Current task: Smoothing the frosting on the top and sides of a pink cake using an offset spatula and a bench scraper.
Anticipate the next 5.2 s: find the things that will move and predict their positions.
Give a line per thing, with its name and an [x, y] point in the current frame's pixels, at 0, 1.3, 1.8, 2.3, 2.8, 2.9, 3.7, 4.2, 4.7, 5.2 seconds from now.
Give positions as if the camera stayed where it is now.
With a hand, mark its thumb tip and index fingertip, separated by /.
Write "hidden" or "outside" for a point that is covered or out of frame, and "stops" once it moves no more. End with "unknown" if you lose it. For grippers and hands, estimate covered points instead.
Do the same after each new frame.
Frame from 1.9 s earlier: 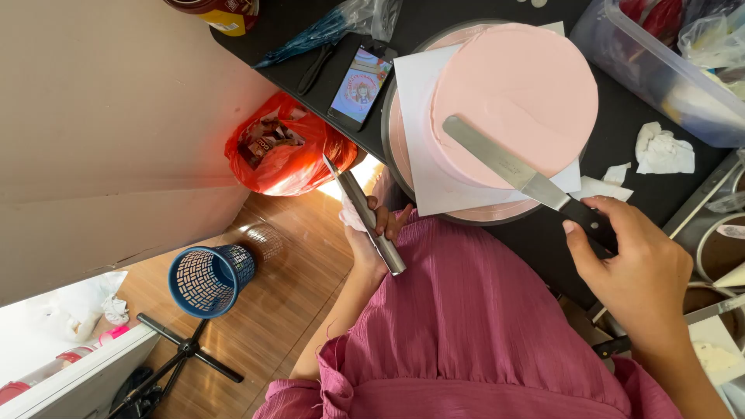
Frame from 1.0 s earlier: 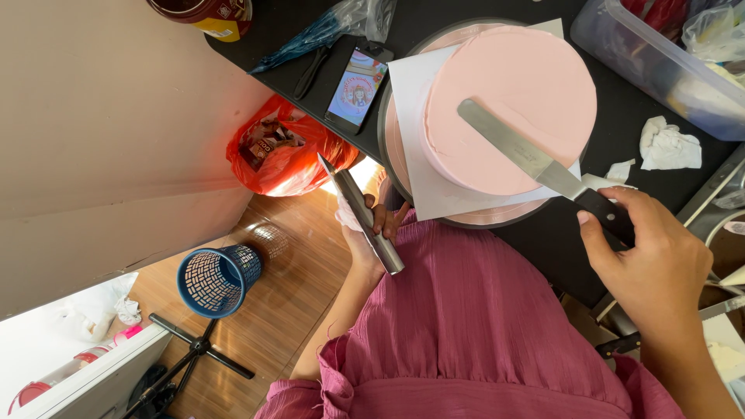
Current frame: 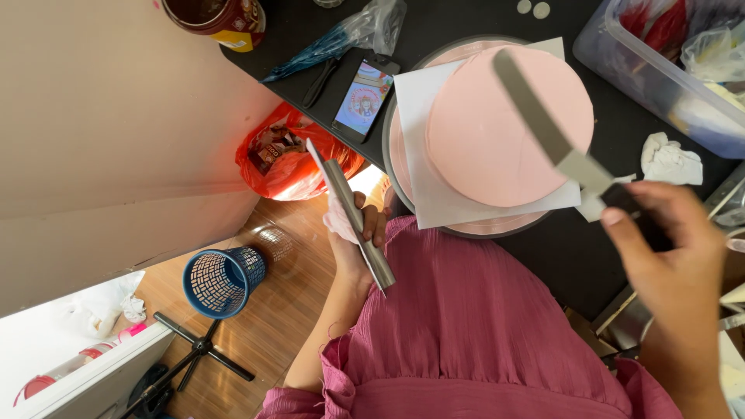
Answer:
offset spatula with black handle: [573, 161] [570, 208] [549, 187] [513, 202] [520, 192] [521, 191] [530, 186] [543, 181] [559, 172] [587, 147]
metal bench scraper: [352, 215] [352, 167] [377, 193] [384, 205] [381, 207] [379, 207] [376, 211] [376, 212] [372, 214] [346, 214]
pink cake with board on turntable: [505, 129] [494, 110] [504, 107] [507, 115] stops
left hand: [341, 199]/[360, 206] [334, 158]/[355, 157] [362, 181]/[386, 187] [366, 190]/[394, 197] [363, 190]/[382, 190] [362, 190]/[388, 199] [353, 195]/[387, 201] [350, 200]/[387, 204] [355, 201]/[374, 202] [329, 200]/[347, 201]
right hand: [610, 211]/[629, 190] [611, 264]/[586, 248] [594, 236]/[621, 218] [558, 234]/[574, 212] [564, 230]/[580, 209] [566, 227]/[582, 208] [576, 222]/[595, 212] [589, 218]/[609, 206] [601, 214]/[625, 202] [628, 199]/[652, 189]

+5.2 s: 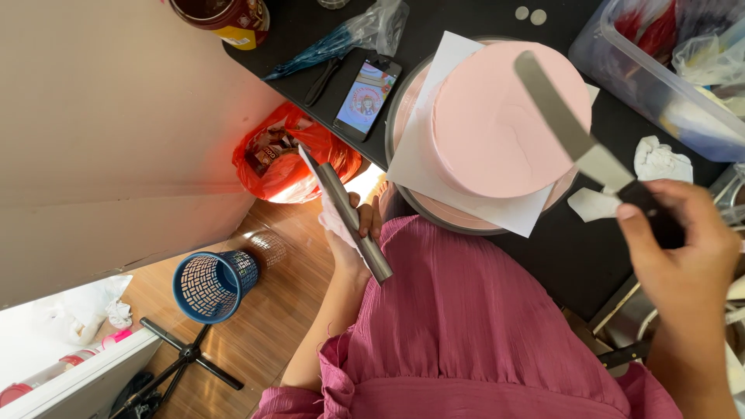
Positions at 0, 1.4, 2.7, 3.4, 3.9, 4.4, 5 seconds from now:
offset spatula with black handle: [585, 152] [560, 208] [513, 207] [528, 197] [536, 193] [550, 184] [574, 162]
metal bench scraper: [346, 214] [363, 168] [381, 206] [378, 207] [376, 207] [375, 207] [366, 204]
left hand: [329, 200]/[347, 202] [345, 156]/[370, 162] [366, 191]/[390, 198] [359, 190]/[387, 198] [360, 188]/[383, 199] [359, 189]/[385, 200] [348, 188]/[375, 196]
right hand: [625, 204]/[649, 195] [595, 258]/[567, 254] [556, 244]/[573, 225] [568, 237]/[586, 218] [576, 233]/[595, 215] [589, 225]/[613, 210] [612, 203]/[638, 195]

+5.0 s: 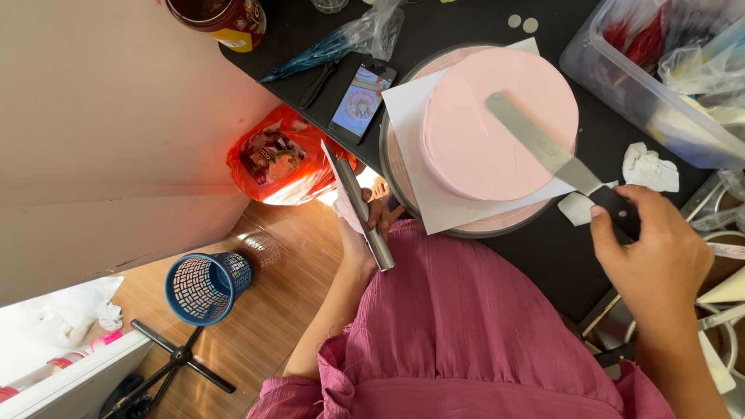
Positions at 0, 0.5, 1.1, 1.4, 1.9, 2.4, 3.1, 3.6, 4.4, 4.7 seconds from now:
offset spatula with black handle: [561, 166] [453, 207] [463, 259] [530, 223] [525, 209] [509, 205] [504, 203] [510, 197] [518, 195] [529, 188]
metal bench scraper: [357, 207] [361, 203] [367, 207] [350, 194] [362, 196] [363, 196] [362, 200] stops
right hand: [598, 207]/[623, 199] [508, 239]/[506, 213] [509, 282]/[503, 257] [579, 271]/[586, 248] [566, 251]/[588, 238] [546, 244]/[565, 225] [538, 243]/[559, 224] [545, 238]/[565, 218] [554, 234]/[575, 219] [564, 228]/[587, 218]

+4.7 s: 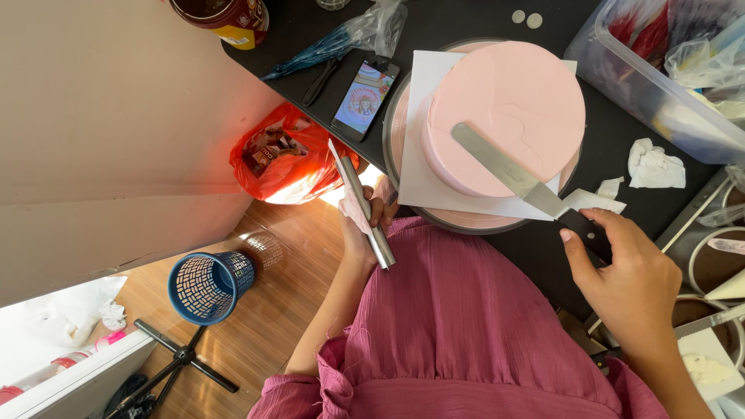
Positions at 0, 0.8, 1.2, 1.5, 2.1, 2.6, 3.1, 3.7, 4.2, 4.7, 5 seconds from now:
offset spatula with black handle: [531, 191] [563, 174] [593, 151] [449, 211] [438, 250] [552, 210] [518, 200] [510, 199] [479, 229] [527, 215] [535, 207]
metal bench scraper: [361, 204] [354, 204] [359, 210] [371, 212] [369, 207] [365, 178] [370, 200] [368, 206] [383, 200] [342, 197] [357, 198]
left hand: [349, 189]/[368, 197] [342, 186]/[359, 196] [345, 196]/[366, 203] [351, 196]/[381, 204] [347, 194]/[375, 191] [346, 167]/[368, 176] [352, 188]/[379, 194] [351, 194]/[379, 198] [364, 191]/[393, 189] [322, 185]/[351, 191] [336, 187]/[367, 191]
right hand: [566, 232]/[589, 222] [595, 218]/[622, 207] [618, 209]/[644, 201] [504, 242]/[505, 218] [481, 275]/[472, 255] [590, 263]/[604, 246] [555, 242]/[576, 224] [546, 240]/[566, 220] [529, 267]/[543, 242] [580, 252]/[560, 249] [580, 248]/[567, 235]

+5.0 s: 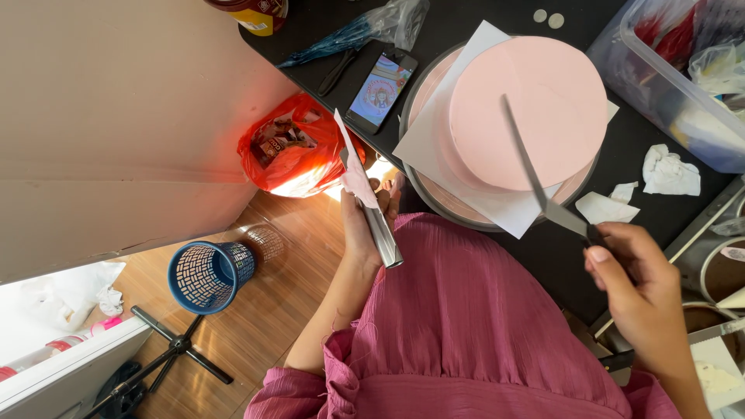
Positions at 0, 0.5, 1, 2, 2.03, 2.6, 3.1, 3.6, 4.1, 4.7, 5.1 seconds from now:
offset spatula with black handle: [547, 209] [522, 201] [515, 201] [528, 196] [528, 197] [540, 192] [555, 186] [571, 181] [515, 203] [432, 251] [529, 235]
metal bench scraper: [367, 193] [376, 198] [372, 201] [367, 204] [367, 204] [364, 205] [362, 203] [362, 201] [367, 205] [383, 217] [355, 168]
left hand: [346, 182]/[377, 187] [359, 185]/[383, 196] [356, 187]/[380, 198] [351, 189]/[377, 199] [350, 189]/[377, 199] [345, 190]/[374, 201] [346, 188]/[371, 198] [346, 187]/[372, 197] [352, 189]/[380, 198] [364, 194]/[393, 205] [331, 158]/[362, 165]
right hand: [592, 252]/[579, 238] [559, 242]/[581, 225] [547, 241]/[567, 224] [562, 238]/[583, 221] [563, 238]/[584, 223] [574, 231]/[595, 223] [587, 228]/[613, 216] [602, 225]/[627, 218] [559, 244]/[565, 222] [481, 278]/[474, 253] [574, 282]/[580, 256]

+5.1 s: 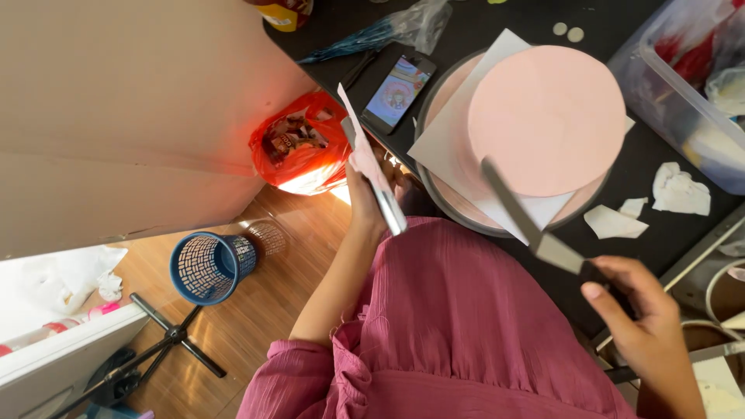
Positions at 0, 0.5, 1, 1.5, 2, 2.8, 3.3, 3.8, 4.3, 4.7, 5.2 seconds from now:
offset spatula with black handle: [541, 242] [564, 208] [527, 206] [529, 204] [537, 202] [551, 201] [563, 193] [579, 185] [613, 173] [515, 202] [428, 240]
metal bench scraper: [370, 165] [388, 181] [400, 197] [397, 200] [392, 200] [384, 201] [380, 200] [376, 199] [374, 199] [386, 199] [397, 202]
left hand: [348, 154]/[378, 162] [370, 167]/[394, 177] [380, 181]/[407, 192] [379, 185]/[405, 195] [376, 186]/[401, 195] [369, 185]/[394, 196] [365, 186]/[391, 195] [359, 187]/[388, 195] [358, 182]/[381, 191] [372, 182]/[398, 192] [384, 182]/[408, 200]
right hand: [585, 291]/[593, 267] [602, 257]/[626, 249] [563, 251]/[582, 232] [562, 249]/[582, 230] [569, 247]/[588, 228] [585, 246]/[605, 231] [596, 238]/[618, 226] [611, 232]/[636, 220] [640, 223]/[666, 217] [561, 245]/[569, 221] [474, 268]/[468, 245]

